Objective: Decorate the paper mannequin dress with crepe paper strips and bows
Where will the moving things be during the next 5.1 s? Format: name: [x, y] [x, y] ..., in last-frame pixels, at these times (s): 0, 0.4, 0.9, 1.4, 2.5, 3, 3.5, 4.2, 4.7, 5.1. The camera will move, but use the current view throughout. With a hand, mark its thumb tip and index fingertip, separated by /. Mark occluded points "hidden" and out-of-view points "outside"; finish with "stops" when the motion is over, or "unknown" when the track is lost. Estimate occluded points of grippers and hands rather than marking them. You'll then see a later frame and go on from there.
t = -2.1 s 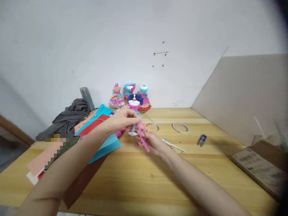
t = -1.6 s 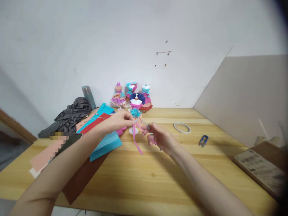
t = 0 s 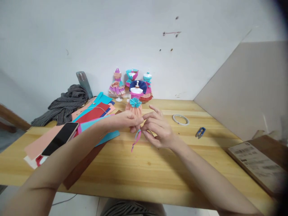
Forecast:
pink and blue crepe paper strips: [138, 133] [141, 130] [140, 138] [134, 133] [135, 135] [136, 139] [138, 135] [141, 136] [138, 136] [138, 133]
left hand: [146, 121]/[135, 132] [144, 118]/[135, 130] [140, 116]/[133, 127] unknown
right hand: [144, 129]/[144, 134] [141, 129]/[142, 134] [139, 126]/[141, 131] [139, 128]/[136, 128] [139, 127]/[140, 132] [143, 133]/[143, 137] [141, 133]/[141, 134] [142, 135]/[140, 134] [140, 133]/[142, 135] [140, 130]/[141, 133]

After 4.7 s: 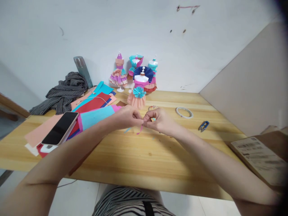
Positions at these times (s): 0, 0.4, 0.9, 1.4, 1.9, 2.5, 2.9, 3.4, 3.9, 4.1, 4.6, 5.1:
pink and blue crepe paper strips: [141, 127] [141, 125] [134, 125] [134, 126] [136, 124] [138, 124] [140, 128] [141, 126] [139, 123] [138, 122] [140, 127] [132, 110]
left hand: [141, 122]/[137, 125] [141, 122]/[138, 124] [140, 119]/[137, 123] [138, 121]/[138, 121] [136, 120]/[134, 122] [139, 119]/[136, 121] [141, 121]/[140, 123] [142, 122]/[140, 124] [141, 119]/[138, 121] [141, 118]/[136, 121] [142, 121]/[138, 123] [131, 108]/[127, 110]
right hand: [143, 124]/[145, 127] [143, 121]/[143, 124] [143, 119]/[144, 123] [142, 119]/[142, 122] [142, 119]/[142, 123] [146, 120]/[147, 124] [145, 121]/[146, 125] [149, 118]/[152, 123] [146, 122]/[146, 111] [149, 125]/[148, 125] [143, 123]/[144, 110] [143, 94]/[144, 89]

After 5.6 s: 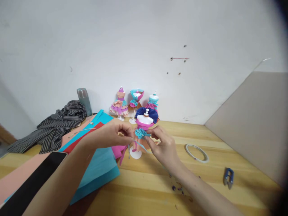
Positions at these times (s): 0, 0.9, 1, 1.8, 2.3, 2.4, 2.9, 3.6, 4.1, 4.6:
pink and blue crepe paper strips: [135, 143] [143, 157] [144, 160] [139, 168] [139, 172] [139, 175] [141, 176] [147, 180] [148, 172] [146, 171]
left hand: [132, 141]/[129, 144] [141, 153]/[136, 155] [145, 158]/[138, 159] [140, 167]/[137, 168] [139, 166]/[135, 168] [140, 168]/[134, 170] [146, 169]/[140, 177] [148, 186]/[143, 189] [128, 164]/[122, 171] [146, 167]/[147, 171]
right hand: [148, 136]/[146, 135] [156, 157]/[151, 147] [157, 168]/[151, 155] [151, 169]/[147, 165] [146, 170]/[142, 167] [147, 170]/[142, 169] [152, 173]/[150, 180] [154, 172]/[157, 179] [154, 169]/[156, 174] [149, 167]/[151, 170]

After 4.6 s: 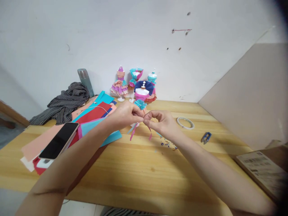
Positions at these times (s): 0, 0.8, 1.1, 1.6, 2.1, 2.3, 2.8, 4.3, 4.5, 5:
pink and blue crepe paper strips: [141, 124] [142, 120] [140, 118] [134, 111] [136, 113] [137, 116] [137, 122] [140, 134] [149, 139] [152, 144]
left hand: [141, 121]/[142, 124] [141, 117]/[139, 120] [138, 115]/[137, 117] [132, 110]/[131, 111] [136, 110]/[133, 113] [137, 114]/[135, 117] [139, 119]/[133, 122] unknown
right hand: [144, 121]/[145, 124] [146, 118]/[140, 118] [148, 119]/[143, 115] [156, 109]/[154, 108] [151, 112]/[147, 107] [147, 117]/[147, 110] [144, 125]/[144, 118] [145, 132]/[145, 135] [144, 132]/[145, 136] [142, 137]/[145, 140]

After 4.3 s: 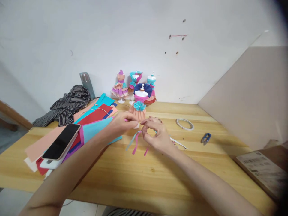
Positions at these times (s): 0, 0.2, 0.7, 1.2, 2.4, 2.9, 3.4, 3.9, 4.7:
pink and blue crepe paper strips: [140, 134] [148, 139] [151, 143] [143, 136] [143, 132] [141, 130] [142, 127] [143, 126] [140, 127]

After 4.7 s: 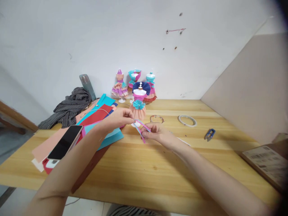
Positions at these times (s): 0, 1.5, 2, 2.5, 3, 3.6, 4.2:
pink and blue crepe paper strips: [140, 125] [143, 122] [142, 117] [142, 119] [141, 120] [143, 115] [142, 102]
left hand: [136, 122]/[134, 123] [139, 118]/[140, 122] [140, 113]/[140, 114] [144, 120]/[141, 127] [142, 123]/[141, 127] [143, 117]/[139, 122] [137, 104]/[137, 102]
right hand: [141, 134]/[143, 138] [143, 118]/[144, 122] [145, 115]/[146, 119] [142, 117]/[142, 121] [143, 118]/[139, 121] [145, 114]/[142, 116] [144, 101]/[146, 106]

